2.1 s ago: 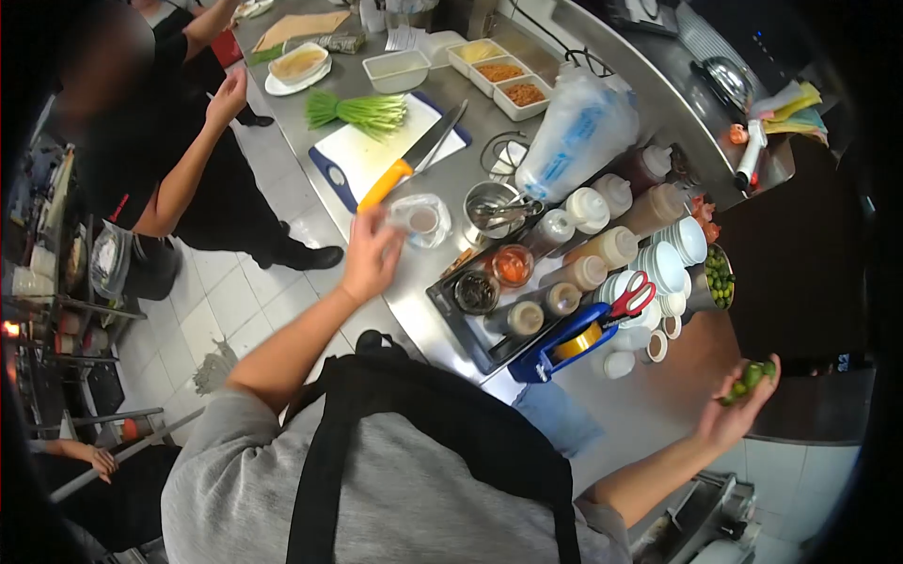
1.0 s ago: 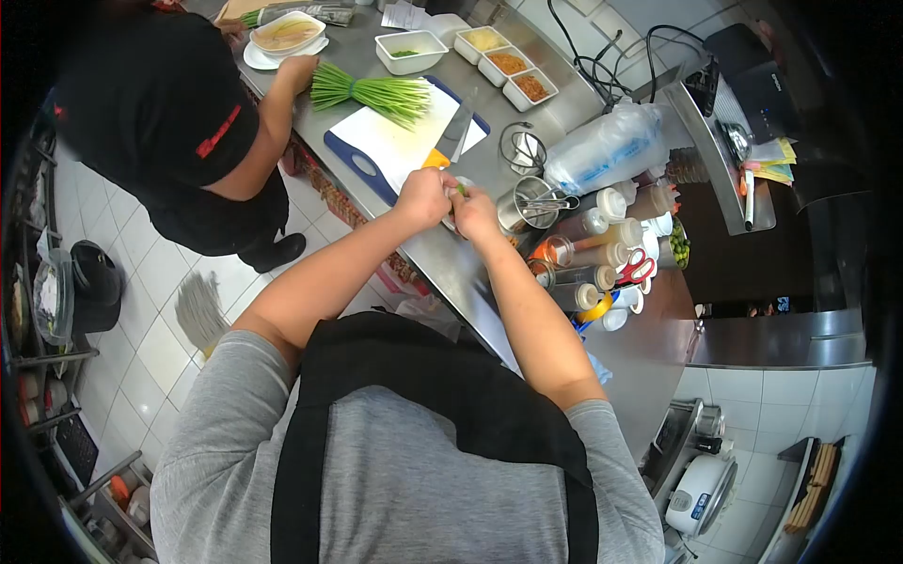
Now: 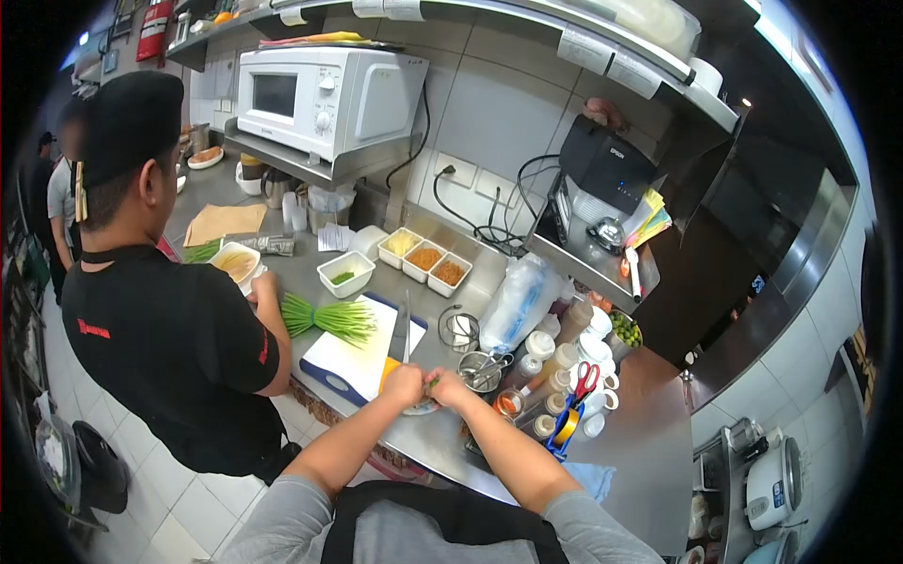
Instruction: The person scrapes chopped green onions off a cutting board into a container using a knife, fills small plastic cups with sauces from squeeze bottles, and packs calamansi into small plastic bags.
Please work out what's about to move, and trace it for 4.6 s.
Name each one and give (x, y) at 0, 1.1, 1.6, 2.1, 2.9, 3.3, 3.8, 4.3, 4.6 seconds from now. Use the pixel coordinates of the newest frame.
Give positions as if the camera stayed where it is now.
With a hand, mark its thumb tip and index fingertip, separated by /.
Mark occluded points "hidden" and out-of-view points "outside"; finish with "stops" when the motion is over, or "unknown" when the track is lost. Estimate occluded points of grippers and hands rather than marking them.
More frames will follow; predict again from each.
left hand: (421, 393)/(422, 381) (422, 396)/(429, 369) (421, 397)/(425, 368) (422, 399)/(425, 367) (417, 397)/(427, 368) (417, 372)/(427, 369) (408, 399)/(416, 391) (419, 439)/(425, 431) (438, 440)/(437, 435)
right hand: (425, 391)/(427, 382) (426, 382)/(429, 377) (429, 381)/(428, 371) (438, 382)/(433, 374) (442, 392)/(433, 388) (446, 392)/(439, 383) (450, 401)/(446, 394) (621, 382)/(621, 377) (667, 329)/(668, 325)

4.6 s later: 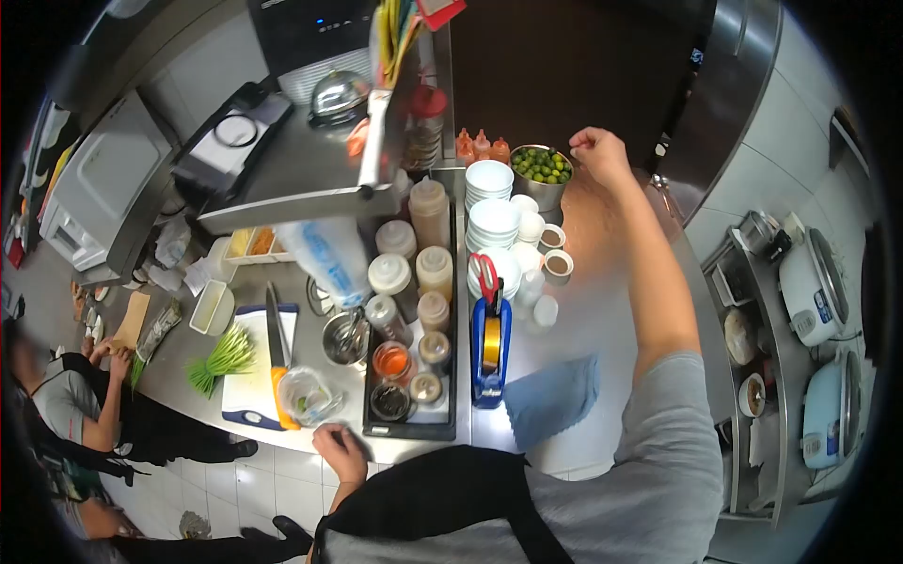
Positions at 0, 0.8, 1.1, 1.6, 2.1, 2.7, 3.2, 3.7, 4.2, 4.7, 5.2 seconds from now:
small clear plastic bag: (308, 395) (308, 395) (308, 395) (308, 395) (309, 394) (297, 401) (303, 396) (308, 398) (328, 403) (345, 392) (323, 420)
handful of green calamansi: (305, 402) (305, 402) (305, 402) (305, 402) (310, 403) (290, 422) hidden hidden hidden hidden (325, 456)
left hand: (346, 433)/(340, 430) (347, 428)/(336, 416) (347, 427)/(335, 416) (346, 430)/(335, 423) (293, 408)/(283, 393) (271, 398)/(273, 385) (322, 436)/(272, 408) (333, 420)/(273, 403) (344, 412)/(325, 396) (345, 418)/(335, 404) (336, 422)/(329, 407)
right hand: (575, 153)/(573, 146) (545, 168)/(539, 164) (550, 163)/(546, 160) (594, 140)/(596, 128) (291, 416)/(269, 412) (305, 408)/(274, 373) (303, 428)/(295, 404) (303, 414)/(294, 396) (319, 447)/(270, 398) (312, 422)/(288, 395) (291, 434)/(279, 416)

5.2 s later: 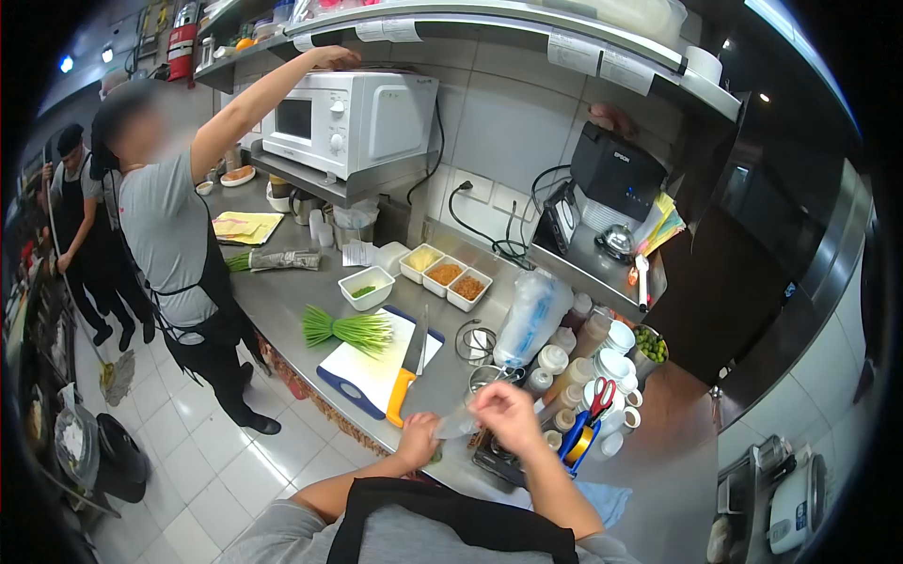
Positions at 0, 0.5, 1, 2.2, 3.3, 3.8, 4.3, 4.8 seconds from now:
small clear plastic bag: (449, 429) (446, 436) (481, 345) (502, 418) (436, 411) (425, 392) (433, 395) (436, 422)
handful of green calamansi: (435, 455) (438, 456) (441, 393) (496, 427) (430, 426) (432, 429) (434, 432) (435, 436)
left hand: (444, 438)/(446, 424) (453, 439)/(450, 427) (450, 364)/(444, 374) (501, 398)/(501, 394) (433, 398)/(436, 390) (430, 398)/(435, 394) (430, 401)/(432, 396) (434, 403)/(435, 403)
right hand: (470, 416)/(473, 399) (460, 420)/(463, 413) (551, 343)/(545, 327) (470, 397)/(457, 405) (440, 409)/(441, 401) (433, 407)/(451, 380) (439, 404)/(452, 376) (440, 405)/(458, 375)

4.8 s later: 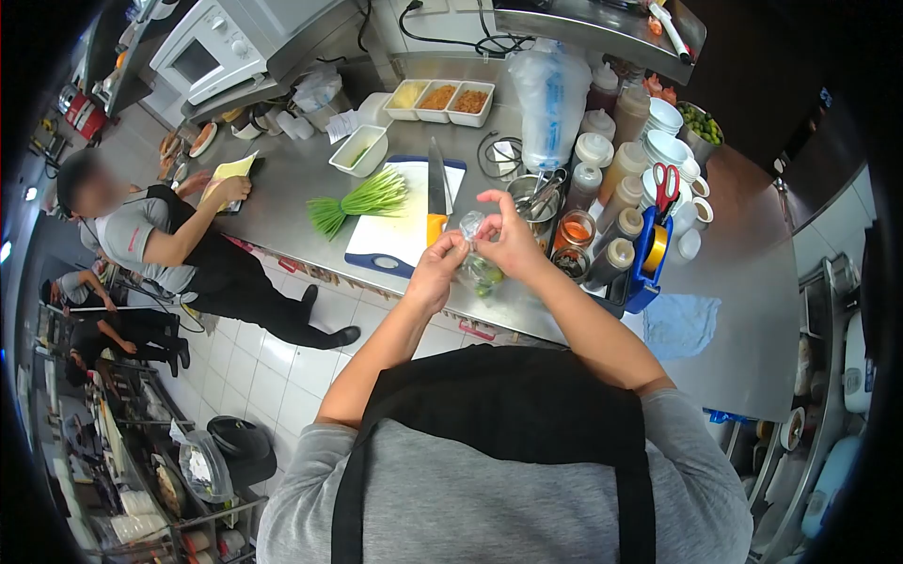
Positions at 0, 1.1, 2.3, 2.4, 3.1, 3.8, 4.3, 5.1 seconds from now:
handful of green calamansi: (485, 281) (487, 268) (475, 261) (474, 259) (470, 263) hidden hidden (484, 264)
right hand: (475, 243)/(482, 201) (485, 245)/(505, 205) (486, 247)/(491, 223) (487, 245)/(494, 222) (483, 237)/(475, 212) (482, 242)/(475, 223) (486, 244)/(491, 241) (491, 223)/(498, 222)

